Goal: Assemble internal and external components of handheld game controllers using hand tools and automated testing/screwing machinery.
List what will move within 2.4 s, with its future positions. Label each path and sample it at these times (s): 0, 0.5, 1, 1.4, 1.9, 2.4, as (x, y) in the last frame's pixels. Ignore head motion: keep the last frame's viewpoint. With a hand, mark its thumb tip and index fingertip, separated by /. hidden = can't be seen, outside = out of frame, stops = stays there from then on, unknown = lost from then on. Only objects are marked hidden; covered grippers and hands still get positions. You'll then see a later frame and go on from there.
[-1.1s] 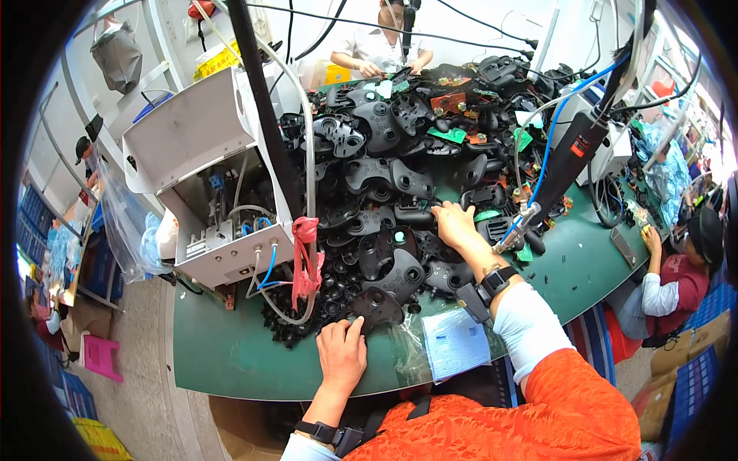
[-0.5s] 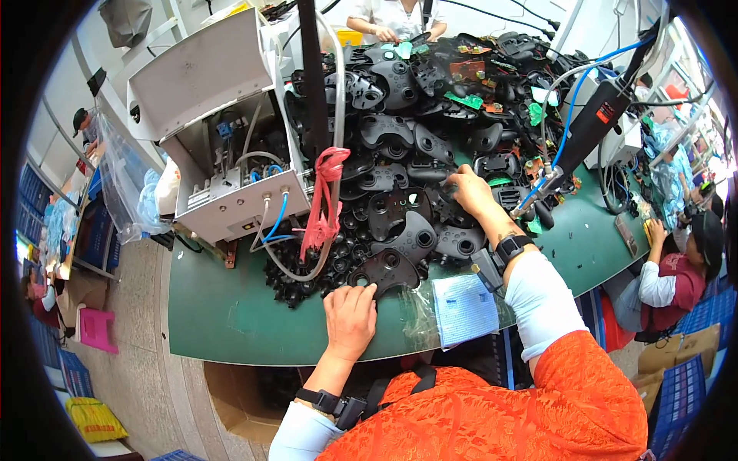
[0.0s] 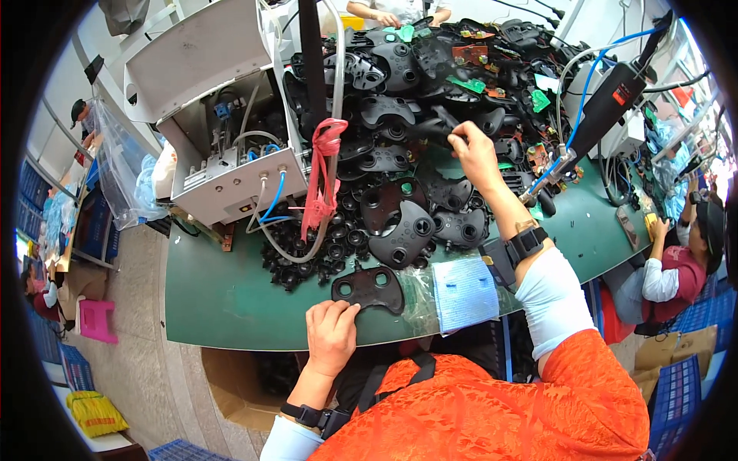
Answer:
black controller back shell with battery: (436, 130) (457, 205) (479, 304) (489, 304) stops
green circuit board: hidden (446, 167) (471, 263) (459, 266) (470, 272) (466, 283)
left hand: (351, 319)/(357, 306) (410, 307)/(412, 289) (406, 315)/(411, 293) (416, 314)/(406, 291) (430, 299)/(431, 282) (450, 314)/(444, 284)
right hand: (451, 138)/(456, 136) (492, 214)/(492, 196) (485, 325)/(482, 308) (486, 260)/(486, 246) (497, 256)/(488, 248) (493, 276)/(497, 254)

